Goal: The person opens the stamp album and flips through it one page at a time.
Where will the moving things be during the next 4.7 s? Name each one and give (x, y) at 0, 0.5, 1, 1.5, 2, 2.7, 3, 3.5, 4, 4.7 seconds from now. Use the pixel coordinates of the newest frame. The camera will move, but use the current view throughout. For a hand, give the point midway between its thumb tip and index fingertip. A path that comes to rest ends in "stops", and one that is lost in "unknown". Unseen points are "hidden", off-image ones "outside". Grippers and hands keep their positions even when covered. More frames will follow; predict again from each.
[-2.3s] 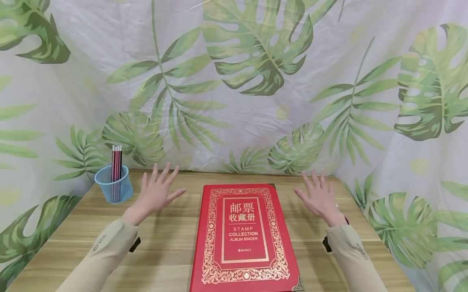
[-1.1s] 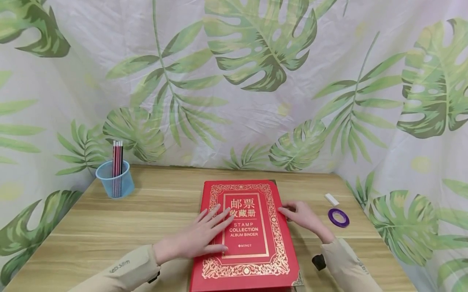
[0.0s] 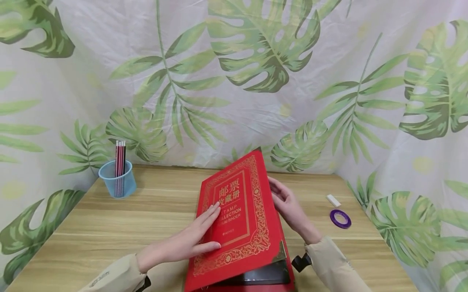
red stamp album cover: (235, 219) (221, 217) (212, 215) (204, 215) (172, 216) (144, 221) (144, 222) (149, 228) (154, 235) (159, 239)
left hand: (213, 224) (213, 185) (220, 158) (212, 156) (171, 153) (129, 163) (125, 167) (123, 183) (118, 202) (124, 213)
right hand: (257, 184) (237, 184) (220, 183) (221, 191) (255, 205) (264, 226) (267, 227) (276, 227) stops

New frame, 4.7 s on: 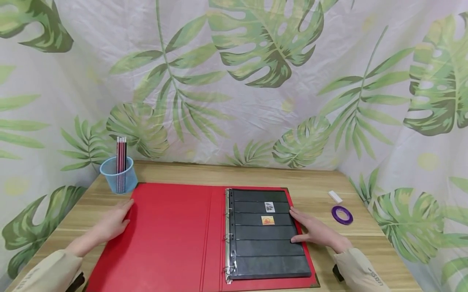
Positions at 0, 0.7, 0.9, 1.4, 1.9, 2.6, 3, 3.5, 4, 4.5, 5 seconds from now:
black album page with black-and-white and orange stamps: (265, 231) (265, 231) (265, 231) (265, 231) (265, 231) (266, 232) (266, 231) (266, 230) (267, 228) (266, 221) (260, 216)
left hand: (126, 209) (179, 222) (188, 227) (194, 231) stops
right hand: (280, 223) (280, 222) (280, 223) (276, 202) (271, 199) (271, 201) (271, 202) (278, 197) (279, 191) (273, 173) (260, 161)

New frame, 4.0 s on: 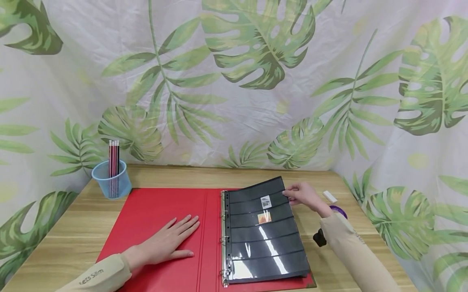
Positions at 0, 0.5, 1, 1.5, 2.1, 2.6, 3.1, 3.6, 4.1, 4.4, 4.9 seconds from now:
black album page with black-and-white and orange stamps: (263, 230) (262, 222) (256, 217) (245, 213) (235, 212) (228, 214) (203, 219) (188, 221) (182, 229) (182, 233) (182, 236)
right hand: (275, 192) (268, 174) (255, 162) (238, 156) (224, 155) (217, 155) (225, 160) (246, 185) (263, 196) (265, 200) (266, 201)

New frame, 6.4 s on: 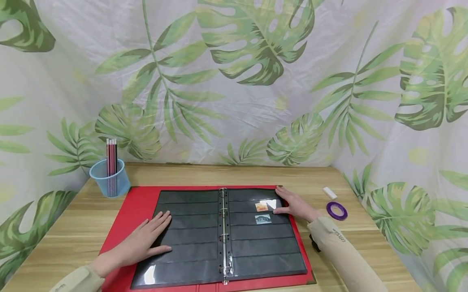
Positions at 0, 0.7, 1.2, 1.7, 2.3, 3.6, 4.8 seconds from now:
black album page with orange and gray-blue stamps: (262, 231) (261, 231) (261, 230) (263, 227) (259, 217) (236, 211) (197, 214)
right hand: (266, 199) (265, 200) (267, 194) (272, 186) (261, 165) (224, 151) (233, 168)

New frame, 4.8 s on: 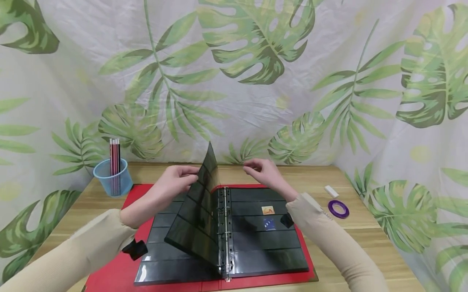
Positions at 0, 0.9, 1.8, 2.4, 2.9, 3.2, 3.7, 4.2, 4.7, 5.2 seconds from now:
black album page with orange and gray-blue stamps: (199, 213) (183, 227) (184, 232) stops
left hand: (192, 173) (149, 201) (145, 217) (149, 219) (170, 226) (171, 229) (171, 229) unknown
right hand: (234, 167) (263, 194) (265, 200) (265, 200) (265, 199) (265, 200) (265, 200) (264, 201) (267, 197) (271, 186)

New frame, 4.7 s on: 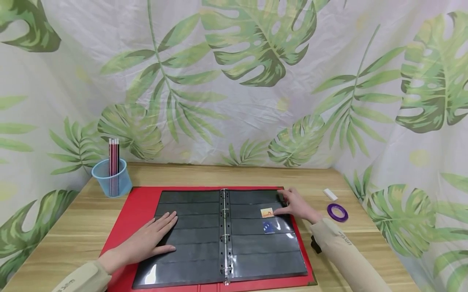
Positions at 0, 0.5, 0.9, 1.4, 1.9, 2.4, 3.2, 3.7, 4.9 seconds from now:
black album page with orange and dark blue stamps: (264, 230) (264, 229) (264, 221) (254, 213) (244, 210) (238, 211) (219, 213) (193, 218) (183, 234)
right hand: (267, 200) (271, 189) (267, 173) (252, 160) (235, 152) (226, 151) (217, 154) (233, 175) (263, 202)

